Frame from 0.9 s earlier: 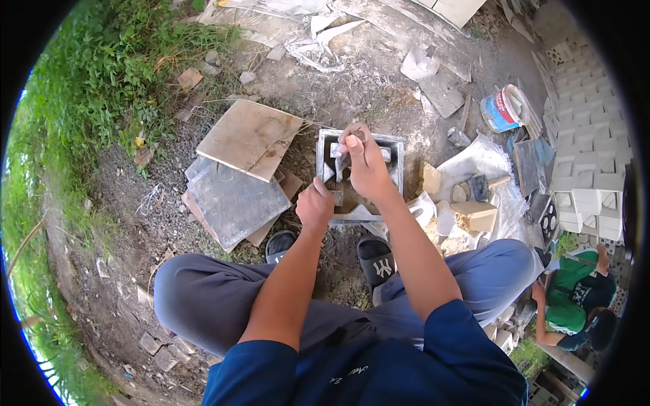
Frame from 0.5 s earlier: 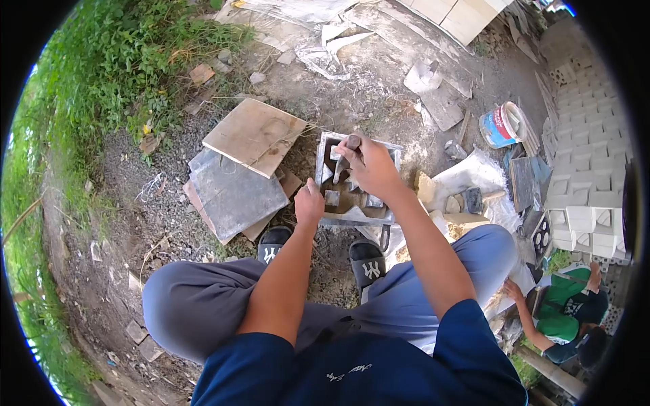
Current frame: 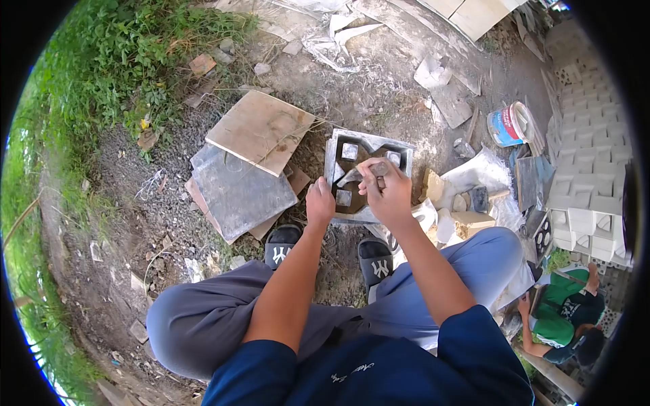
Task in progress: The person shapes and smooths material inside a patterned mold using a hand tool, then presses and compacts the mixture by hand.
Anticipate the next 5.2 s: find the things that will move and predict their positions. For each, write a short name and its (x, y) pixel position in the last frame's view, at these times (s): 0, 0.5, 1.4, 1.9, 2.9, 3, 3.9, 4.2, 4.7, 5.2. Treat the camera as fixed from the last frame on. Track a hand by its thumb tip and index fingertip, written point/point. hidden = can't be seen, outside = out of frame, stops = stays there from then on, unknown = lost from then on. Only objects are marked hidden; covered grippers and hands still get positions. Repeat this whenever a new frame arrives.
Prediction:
metal tamping rod: (372, 175) (371, 186) (373, 161) (353, 163) (355, 160) (354, 159) (362, 175) (362, 169) (359, 159) (353, 142)
right hand: (364, 169)/(362, 168) (362, 177)/(364, 175) (402, 132)/(394, 144) (363, 142)/(364, 168) (378, 141)/(372, 170) (381, 138)/(374, 168) (376, 158)/(368, 183) (376, 154)/(375, 181) (383, 153)/(380, 175) (371, 126)/(374, 159)

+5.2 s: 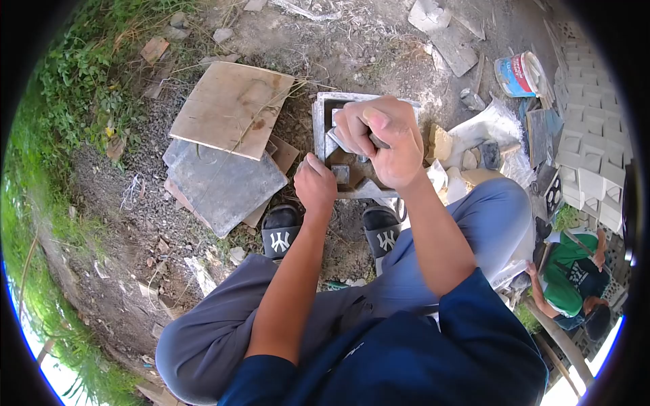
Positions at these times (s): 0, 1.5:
right hand: (370, 113)/(377, 151) (352, 117)/(372, 137)

